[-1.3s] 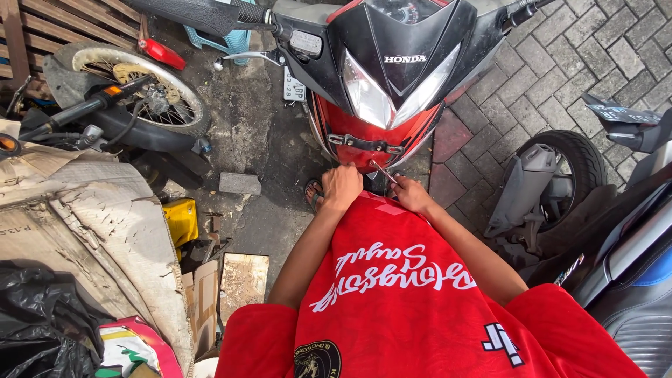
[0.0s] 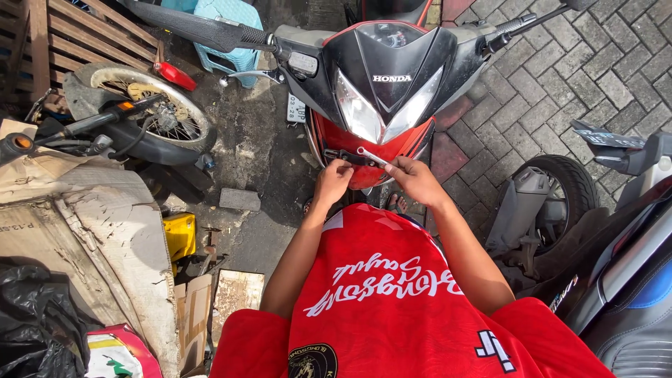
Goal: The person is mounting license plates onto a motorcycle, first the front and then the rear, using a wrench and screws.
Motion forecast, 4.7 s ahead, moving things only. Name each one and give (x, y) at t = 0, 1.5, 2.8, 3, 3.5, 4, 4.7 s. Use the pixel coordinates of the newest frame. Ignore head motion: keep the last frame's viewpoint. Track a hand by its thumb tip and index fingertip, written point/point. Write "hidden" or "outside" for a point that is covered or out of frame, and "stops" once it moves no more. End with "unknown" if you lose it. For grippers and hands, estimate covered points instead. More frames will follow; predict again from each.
small silver wrench: (373, 158) (268, 279) (350, 282) (358, 275) (358, 269) (305, 241) (340, 165)
left hand: (353, 171)/(351, 166) (277, 280)/(283, 278) (358, 271)/(356, 271) (365, 270)/(364, 270) (359, 276)/(363, 275) (309, 251)/(309, 233) (262, 225)/(267, 217)
right hand: (388, 168)/(387, 178) (313, 271)/(317, 260) (395, 299)/(396, 289) (396, 294)/(395, 285) (375, 276)/(365, 270) (306, 238)/(308, 238) (340, 166)/(343, 171)

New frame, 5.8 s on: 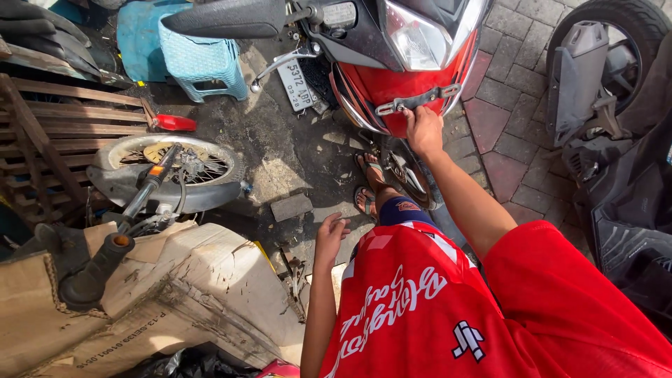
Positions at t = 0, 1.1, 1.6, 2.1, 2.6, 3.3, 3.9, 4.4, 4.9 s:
small silver wrench: (404, 110) (405, 111) (404, 110) (406, 111) (417, 117) (291, 147) hidden hidden (200, 105)
left hand: (342, 221)/(340, 214) (353, 157)/(349, 151) (350, 135)/(344, 129) (368, 148)/(361, 142) (337, 156)/(331, 148) (266, 130)/(290, 131) (269, 133)/(276, 135) (220, 120)/(230, 129) (188, 97)/(189, 89)
right hand: (406, 109)/(414, 120) (404, 110)/(414, 117) (405, 111)/(414, 118) (405, 111)/(414, 119) (414, 114)/(422, 127) (304, 147)/(306, 153) (331, 141)/(334, 145) (287, 134)/(292, 137) (174, 58)/(165, 50)

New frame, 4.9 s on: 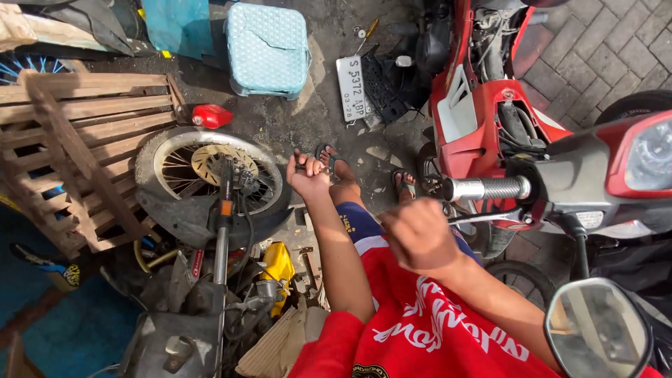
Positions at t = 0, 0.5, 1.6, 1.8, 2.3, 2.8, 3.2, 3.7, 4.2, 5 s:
small silver wrench: (306, 169) (270, 157) (298, 150) (292, 136) (258, 21) (304, 50) (326, 52) (325, 113) (429, 49) outside
left hand: (292, 157)/(295, 150) (247, 142)/(259, 136) (291, 124)/(300, 121) (285, 111)/(291, 104) outside (318, 16)/(331, 14) (340, 25)/(353, 24) (331, 88)/(343, 83) (455, 26)/(470, 32) outside
right hand: (390, 228)/(384, 220) (428, 167)/(431, 167) (416, 143)/(420, 150) (417, 139)/(421, 146) (436, 124)/(437, 136) (442, 117)/(442, 128) (440, 126)/(440, 134) (438, 148)/(439, 153) (421, 129)/(435, 124) (372, 32)/(379, 41)

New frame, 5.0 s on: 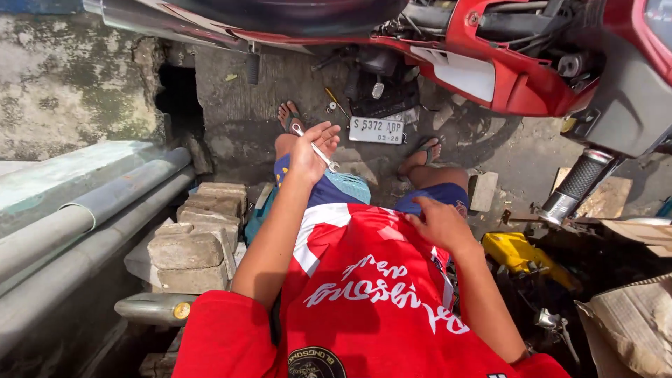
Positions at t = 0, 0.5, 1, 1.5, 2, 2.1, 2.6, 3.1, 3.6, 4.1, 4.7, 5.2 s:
small silver wrench: (316, 149) (335, 143) (348, 148) (342, 147) (339, 145) (330, 136) (339, 127) (343, 122) (338, 121) (332, 118) (322, 129) (326, 119)
white license plate S 5372 ABP: (376, 129) (377, 130) (375, 134) (375, 140) (377, 143) (378, 139) (380, 133) (378, 128) (377, 128) (376, 122) (358, 126) (359, 121)
left hand: (321, 132)/(329, 124) (340, 135)/(346, 129) (354, 139)/(360, 134) (349, 139)/(352, 134) (347, 140)/(351, 133) (335, 138)/(340, 133) (344, 118)/(350, 117) (346, 126)/(351, 126) (340, 124)/(345, 124) (336, 126)/(341, 123) (332, 130)/(329, 124) (330, 124)/(325, 115)
right hand: (409, 218)/(411, 202) (402, 139)/(404, 128) (380, 148)/(382, 140) (391, 161)/(398, 153) (388, 145)/(391, 137) (384, 144)/(388, 137) (366, 142)/(369, 139) (363, 134)/(365, 141) (369, 135)/(372, 135) (376, 127)/(379, 127) (355, 135)/(357, 132) (360, 134)/(365, 132)

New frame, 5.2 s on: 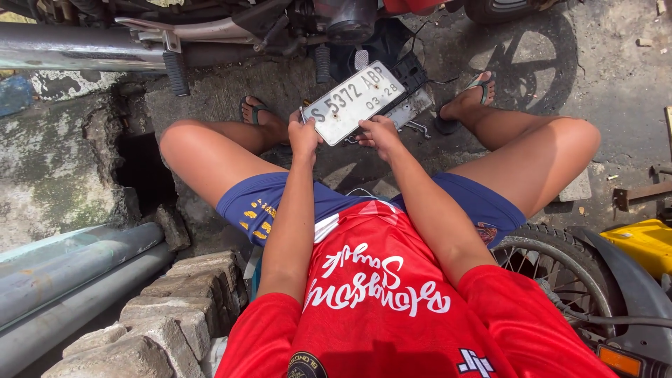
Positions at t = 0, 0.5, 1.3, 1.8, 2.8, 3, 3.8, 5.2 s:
small silver wrench: (303, 116) (310, 109) (391, 119) (388, 121) hidden hidden hidden hidden
left hand: (311, 118)/(301, 111) (315, 115)/(316, 99) (310, 102)/(308, 99) (302, 105)/(311, 115) (315, 107)/(313, 120) stops
right hand: (360, 121)/(367, 120) (405, 104)/(407, 108) (397, 113)/(399, 108) (393, 115)/(392, 109) (390, 122)/(390, 116) stops

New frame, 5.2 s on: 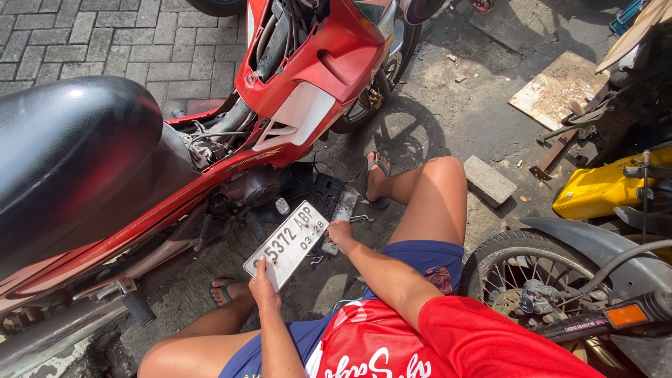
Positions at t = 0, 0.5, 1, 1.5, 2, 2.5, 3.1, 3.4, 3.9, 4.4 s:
white license plate S 5372 ABP: (287, 246) (286, 246) (287, 247) (287, 246) (288, 245) (234, 257) (212, 255) (200, 258) (204, 250) (209, 251)
left hand: (264, 257)/(269, 266) (264, 258)/(268, 266) (267, 256)/(270, 265) (266, 257)/(269, 265) (244, 257)/(265, 259) (172, 273)/(206, 265) (161, 265)/(187, 273) (164, 276)/(185, 291) (173, 273)/(187, 284) (175, 273)/(190, 286)
right hand: (329, 228)/(326, 227) (328, 228)/(325, 226) (330, 229)/(326, 227) (329, 229)/(326, 227) (329, 227)/(327, 226) (325, 233)/(323, 230) (328, 253)/(328, 251) (323, 261)/(327, 259) (326, 277)/(321, 271) (314, 270)/(306, 264)

